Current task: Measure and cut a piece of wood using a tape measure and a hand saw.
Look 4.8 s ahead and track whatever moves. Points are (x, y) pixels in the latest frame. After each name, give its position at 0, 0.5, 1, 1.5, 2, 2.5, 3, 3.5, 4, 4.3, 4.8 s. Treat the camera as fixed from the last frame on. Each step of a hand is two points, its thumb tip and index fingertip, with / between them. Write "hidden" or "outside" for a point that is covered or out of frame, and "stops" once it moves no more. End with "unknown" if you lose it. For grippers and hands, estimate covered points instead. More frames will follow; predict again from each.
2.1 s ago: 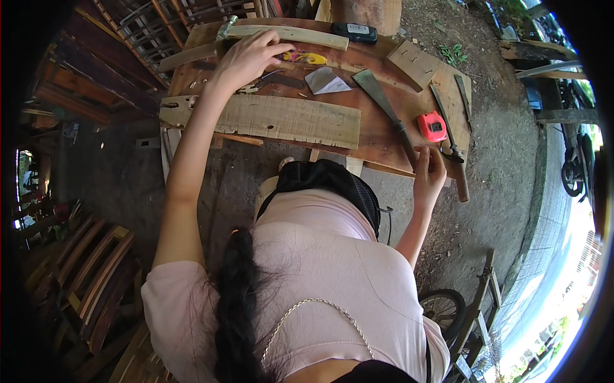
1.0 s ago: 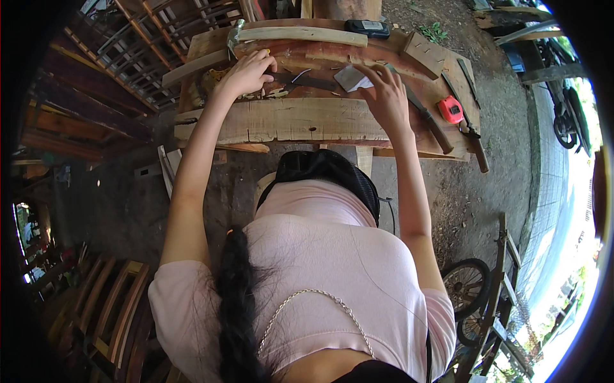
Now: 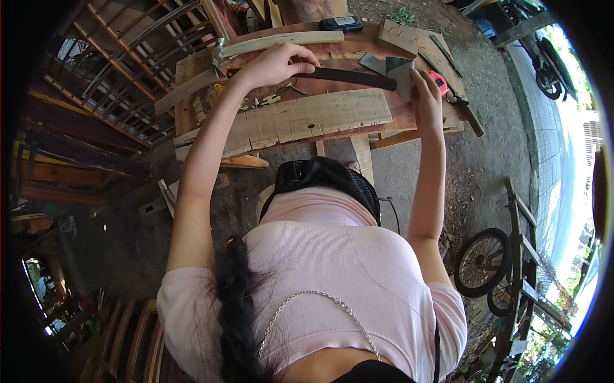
folded piece of sandpaper: (401, 77) (402, 104) (393, 116) (387, 121) (383, 124) (368, 136) (355, 157) (352, 156) (376, 162) (402, 170) (415, 177)
long dark hacksaw blade: (315, 73) (315, 76) (309, 83) (304, 83) (305, 82) (306, 82) (312, 95) (393, 69) (425, 101) (449, 107) (441, 116)
left hand: (314, 70)/(314, 65) (324, 78)/(325, 75) (317, 85)/(319, 82) (313, 85)/(314, 82) (312, 83)/(312, 81) (314, 83)/(314, 80) (327, 104)/(333, 88) (351, 148)/(344, 141) (378, 171)/(374, 155) (404, 177)/(401, 164) (417, 189)/(417, 173)
right hand: (414, 73)/(406, 70) (415, 97)/(406, 93) (407, 111)/(397, 107) (401, 114)/(392, 110) (395, 116)/(387, 115) (376, 123)/(370, 127) (357, 146)/(358, 146) (361, 149)/(355, 150) (380, 162)/(380, 161) (405, 168)/(406, 168) (423, 164)/(405, 164)

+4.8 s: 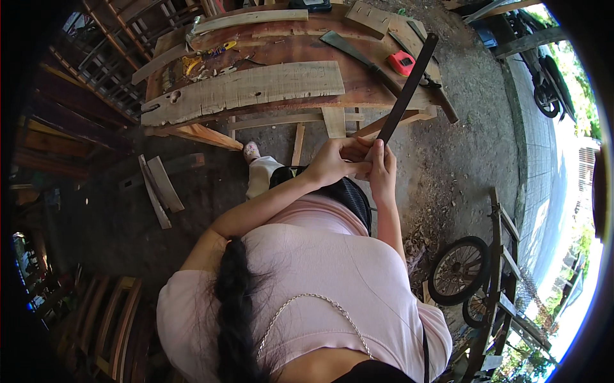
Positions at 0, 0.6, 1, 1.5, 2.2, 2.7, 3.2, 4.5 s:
long dark hacksaw blade: (407, 94) (371, 91) (376, 88) (359, 116) (360, 91) (369, 96) (362, 136) (367, 134)
wide pale wooden plank with holes: (244, 89) (244, 90) (271, 92) (269, 99) stops
left hand: (369, 167)/(372, 151) (293, 102)/(282, 60) (329, 108)/(319, 65) (331, 110)/(335, 68) (330, 115)/(338, 75) (332, 115)/(341, 76) (331, 120)/(338, 79) (334, 114)/(341, 75)
right hand: (379, 141)/(360, 142) (368, 147)/(362, 160) (370, 145)/(367, 152) (359, 158)/(360, 159) (355, 147)/(356, 147) (351, 152)/(351, 154) (347, 172)/(347, 173) (353, 174)/(353, 176)

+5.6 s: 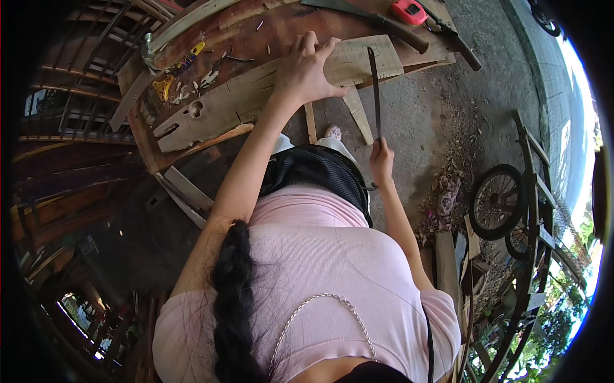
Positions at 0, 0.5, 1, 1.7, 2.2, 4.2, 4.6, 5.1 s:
long dark hacksaw blade: (376, 93) (377, 82) (374, 40) (370, 105) (365, 77) (359, 74) (357, 67) (357, 74)
wide pale wooden plank with holes: (271, 88) (271, 88) (271, 91) (274, 83) (276, 82) (289, 79) (293, 78) (296, 75)
right hand: (374, 135)/(376, 136) (377, 131)/(379, 128) (374, 110)/(374, 111) (378, 147)/(380, 147) (370, 122)/(372, 120) (365, 114)/(369, 112) (364, 120)/(368, 119) (363, 125)/(367, 122)

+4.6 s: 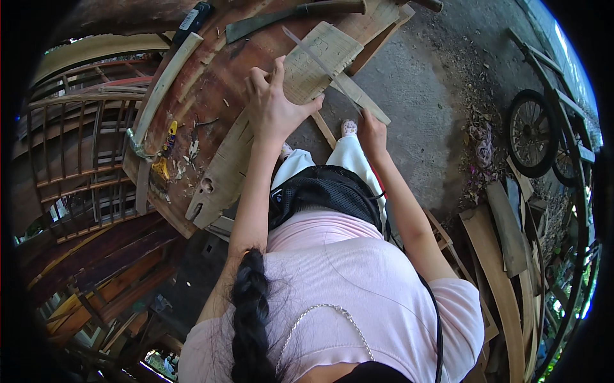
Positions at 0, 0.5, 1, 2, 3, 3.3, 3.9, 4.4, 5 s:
long dark hacksaw blade: (323, 67) (328, 73) (311, 43) (319, 59) (340, 91) (341, 85) (337, 66) (335, 85) (316, 59)
wide pale wooden plank with holes: (259, 117) (260, 113) (261, 109) (261, 110) (262, 110) (262, 110) (267, 107) (263, 106) (262, 105)
right hand: (356, 115)/(358, 112) (357, 119)/(359, 116) (344, 103)/(344, 98) (351, 118)/(352, 115) (355, 128)/(355, 125) (355, 125)/(355, 123) (345, 115)/(346, 116) (353, 129)/(354, 130) (344, 117)/(347, 118)

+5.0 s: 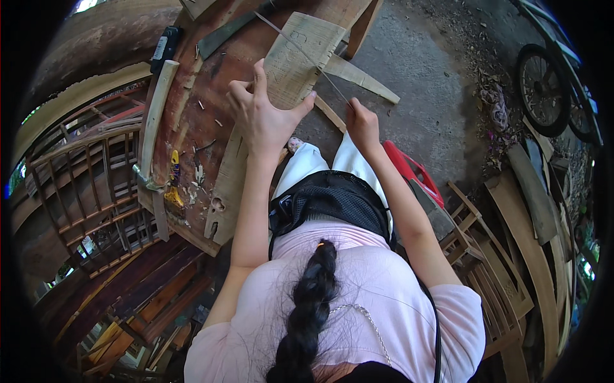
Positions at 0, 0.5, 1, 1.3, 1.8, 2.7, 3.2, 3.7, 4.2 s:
long dark hacksaw blade: (305, 54) (334, 80) (301, 45) (331, 69) (293, 40) (309, 51) (337, 82) (320, 64) (312, 55)
wide pale wooden plank with holes: (255, 118) (251, 126) (252, 130) stops
right hand: (348, 108)/(352, 108) (365, 116)/(366, 113) (353, 103)/(356, 102) (362, 115)/(364, 113) (348, 98)/(350, 96) (353, 106)/(355, 103) (365, 122)/(366, 117) (360, 110)/(361, 108) (360, 100)/(362, 97)

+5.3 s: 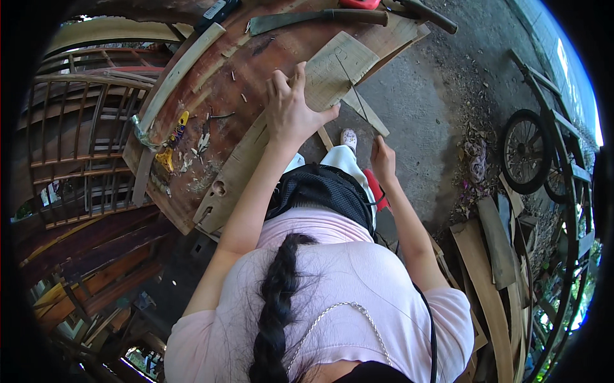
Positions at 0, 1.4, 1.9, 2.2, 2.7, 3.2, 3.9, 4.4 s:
long dark hacksaw blade: (357, 94) (335, 62) (353, 93) (346, 70) (354, 82) (369, 95) (343, 67) (339, 53)
wide pale wooden plank with holes: (272, 124) (269, 125) (265, 127) (265, 125) (262, 131) (264, 133) (263, 131) (260, 127)
left hand: (332, 108)/(303, 67) (329, 104)/(298, 66) (325, 103)/(294, 64) (328, 100)/(294, 62) (328, 102)/(296, 63) (329, 106)/(298, 63) (323, 105)/(299, 64) (321, 97)/(294, 61)
right hand: (371, 137)/(373, 136) (358, 118)/(361, 117) (369, 136)/(371, 134) (361, 113)/(364, 116) (377, 131)/(379, 132) (400, 152)/(403, 167) (386, 127)/(388, 132) (376, 122)/(377, 127)

